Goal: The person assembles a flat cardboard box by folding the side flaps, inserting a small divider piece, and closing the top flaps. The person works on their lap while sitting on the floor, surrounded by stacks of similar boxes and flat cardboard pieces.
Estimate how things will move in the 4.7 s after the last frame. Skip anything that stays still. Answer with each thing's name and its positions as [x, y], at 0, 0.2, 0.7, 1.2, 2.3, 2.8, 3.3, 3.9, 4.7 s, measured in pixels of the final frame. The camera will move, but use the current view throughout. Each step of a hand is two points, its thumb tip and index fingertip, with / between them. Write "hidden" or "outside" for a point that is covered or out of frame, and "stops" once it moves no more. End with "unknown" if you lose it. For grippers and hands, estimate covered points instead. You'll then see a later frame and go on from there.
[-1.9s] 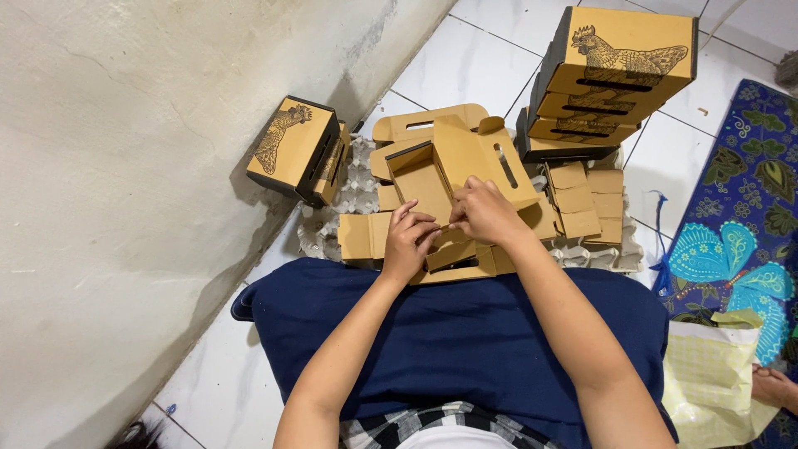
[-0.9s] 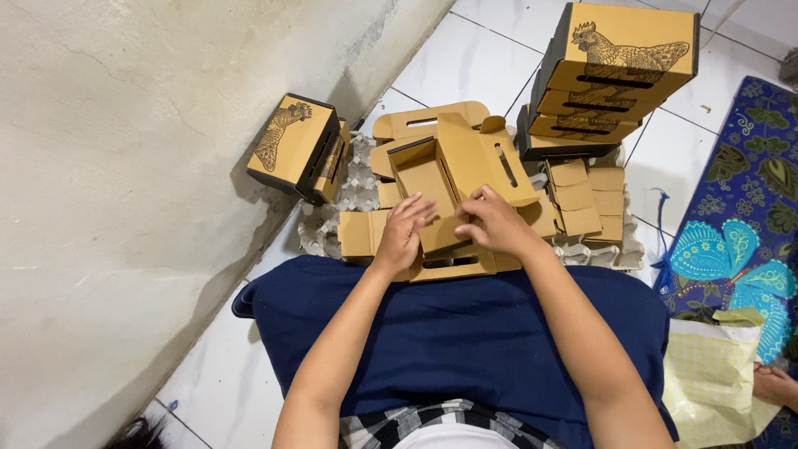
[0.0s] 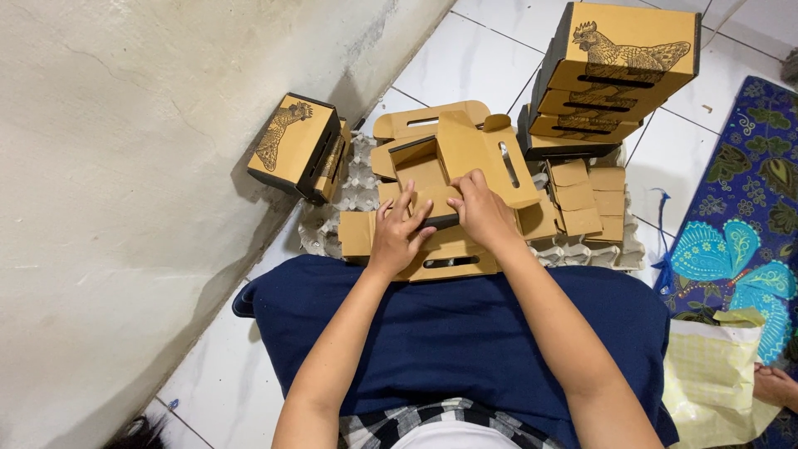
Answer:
brown cardboard box with rooster-print lid: [430, 182] [430, 181] [425, 177] [426, 179] [425, 179] [424, 179] [426, 177] [432, 178] [444, 208]
left hand: [436, 230]/[433, 201] [435, 226]/[433, 203] [435, 225]/[428, 209] [434, 226]/[426, 216] [434, 228]/[427, 227] [428, 233]/[425, 226] [427, 231]/[432, 211] [384, 142]/[376, 133] [422, 253]/[399, 196]
right hand: [448, 200]/[454, 187] [446, 201]/[448, 187] [445, 223]/[447, 209] [432, 226]/[433, 213] [429, 213]/[438, 224] [429, 210]/[435, 220] [428, 206]/[429, 197] [430, 251]/[481, 216] [484, 241]/[490, 178]

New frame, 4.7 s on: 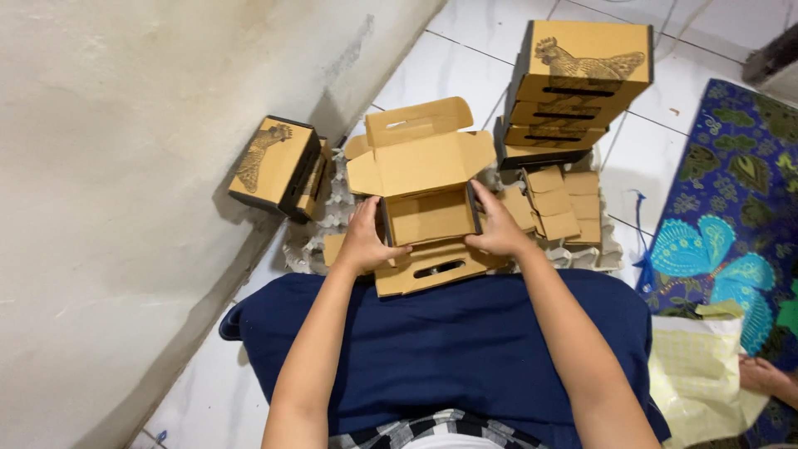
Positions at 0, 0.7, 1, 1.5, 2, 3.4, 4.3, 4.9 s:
long slotted cardboard divider: [551, 202] [551, 202] [552, 200] [554, 191] [569, 179] [474, 201] [437, 200] [476, 226]
short slotted cardboard divider: hidden hidden hidden hidden hidden hidden [530, 190] [506, 205]
short slotted cardboard divider: hidden hidden hidden hidden hidden hidden [528, 191] [504, 207]
left hand: [410, 254]/[385, 201] [400, 251]/[369, 195] [399, 254]/[364, 192] [391, 238]/[351, 188] [387, 235]/[351, 188] [461, 216]/[461, 211] [417, 212]/[419, 208] [468, 227]/[453, 208]
right hand: [470, 239]/[472, 179] [543, 190]/[554, 178] [546, 215]/[573, 201] [562, 204]/[571, 198] [572, 188]/[582, 184] [481, 212]/[490, 200] [515, 191]/[526, 185] [492, 207]/[496, 213]

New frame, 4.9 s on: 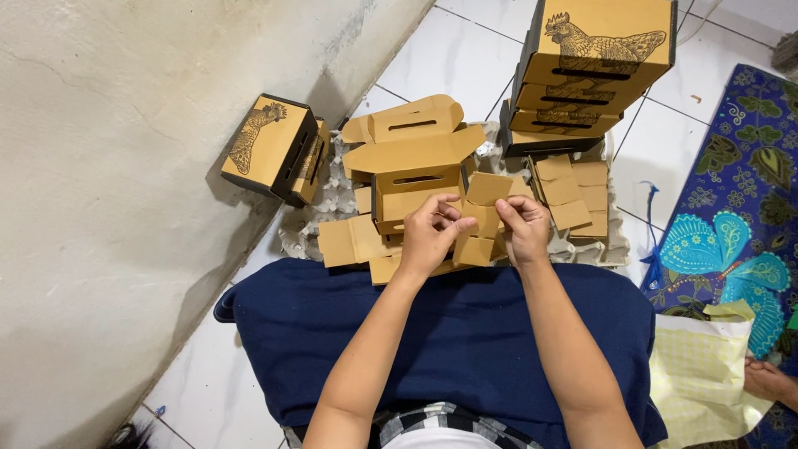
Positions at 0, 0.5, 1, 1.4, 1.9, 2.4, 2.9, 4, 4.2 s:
long slotted cardboard divider: [480, 220] [475, 218] [450, 197] [420, 176] [430, 170] [421, 196] [423, 202] stops
short slotted cardboard divider: [511, 200] [510, 197] [523, 185] [504, 200] stops
short slotted cardboard divider: [511, 200] [509, 197] [522, 185] hidden hidden hidden hidden hidden hidden
left hand: [472, 220]/[457, 200] [472, 215]/[461, 208] [444, 198]/[440, 197] [418, 189]/[405, 185] [377, 192]/[355, 169] [414, 233]/[385, 179] [413, 238]/[362, 175] [396, 206]/[396, 200] [404, 209]/[396, 201]
right hand: [498, 200]/[503, 206] [493, 201]/[505, 192] [533, 182]/[539, 183] [518, 186]/[524, 173] [461, 178]/[460, 169] [457, 192]/[454, 190] [456, 198]/[454, 198] [463, 189]/[459, 187] [462, 191]/[458, 186]

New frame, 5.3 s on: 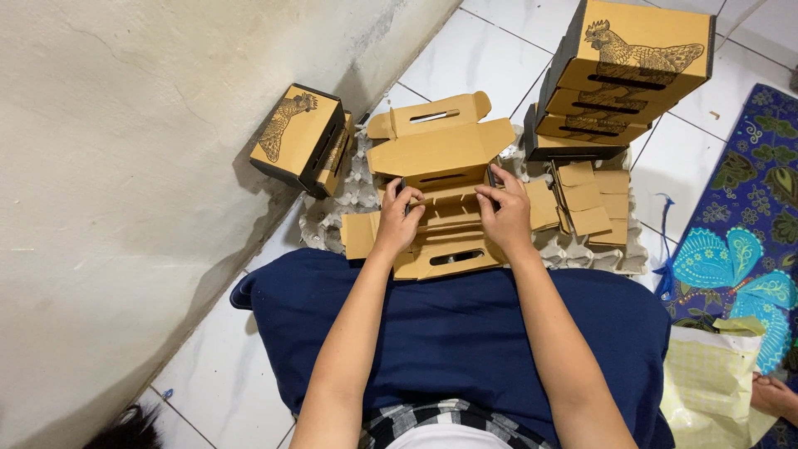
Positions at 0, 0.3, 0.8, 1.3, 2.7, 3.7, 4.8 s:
short slotted cardboard divider: [541, 203] [541, 203] [541, 203] [530, 200] [459, 191] stops
right hand: [480, 196]/[476, 189] [480, 195]/[477, 188] [549, 197]/[557, 189] [518, 217]/[538, 207] [464, 195]/[464, 191] [464, 199]/[460, 192] [517, 219]/[548, 206]

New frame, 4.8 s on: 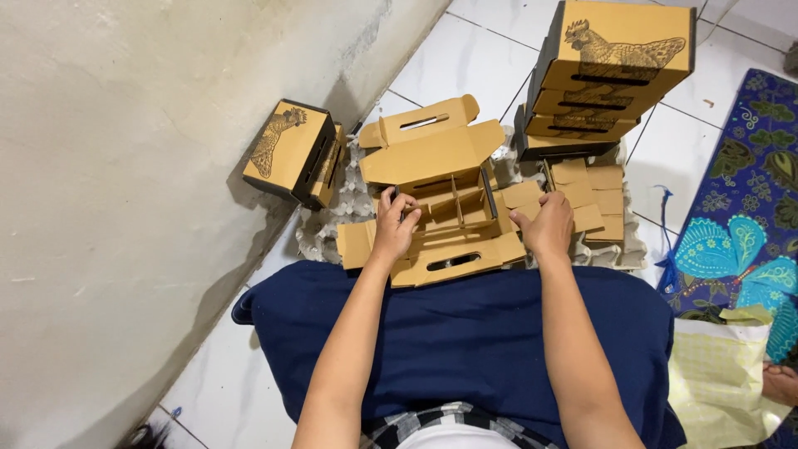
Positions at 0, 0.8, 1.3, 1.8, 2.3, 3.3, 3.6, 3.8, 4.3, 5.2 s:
short slotted cardboard divider: [524, 201] [430, 193] [428, 201] stops
left hand: [418, 209]/[415, 209] [422, 214]/[417, 209] [421, 213]/[417, 211] [420, 212]/[417, 210] [421, 212]/[418, 209] [418, 211]/[417, 208] [418, 211]/[417, 208] [420, 212]/[414, 208] [430, 222]/[412, 212] [421, 217]/[412, 208]
right hand: [513, 218]/[544, 204] [437, 208]/[435, 196] [432, 219]/[431, 208] [427, 217]/[431, 212] [435, 218]/[430, 214] [434, 210]/[434, 191] [455, 211]/[466, 181] [453, 216]/[456, 189] [459, 212]/[456, 190] [473, 197]/[480, 178]

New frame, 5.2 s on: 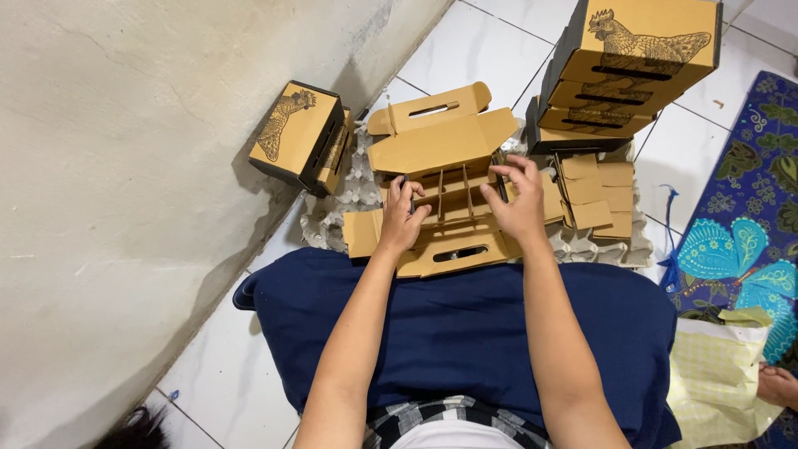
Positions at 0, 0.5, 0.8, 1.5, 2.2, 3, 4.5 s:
long slotted cardboard divider: [453, 196] [454, 193] [454, 190] [451, 193] [452, 199] [451, 202] [453, 214]
short slotted cardboard divider: [468, 193] [469, 190] [468, 189] [466, 193] [466, 199] [466, 201] [466, 214]
short slotted cardboard divider: [440, 197] [441, 195] [440, 193] [439, 193] [437, 199] [436, 202] [435, 214]
left hand: [430, 207]/[421, 198] [438, 216]/[422, 195] [434, 207]/[405, 179] [442, 201]/[404, 167] [417, 193]/[404, 172] [433, 204]/[415, 175] [406, 208]/[407, 191]
right hand: [484, 189]/[492, 169] [480, 201]/[486, 171] [496, 195]/[498, 168] [517, 170]/[511, 169] [515, 168]/[519, 161] [499, 196]/[501, 194] [498, 202]/[498, 198]

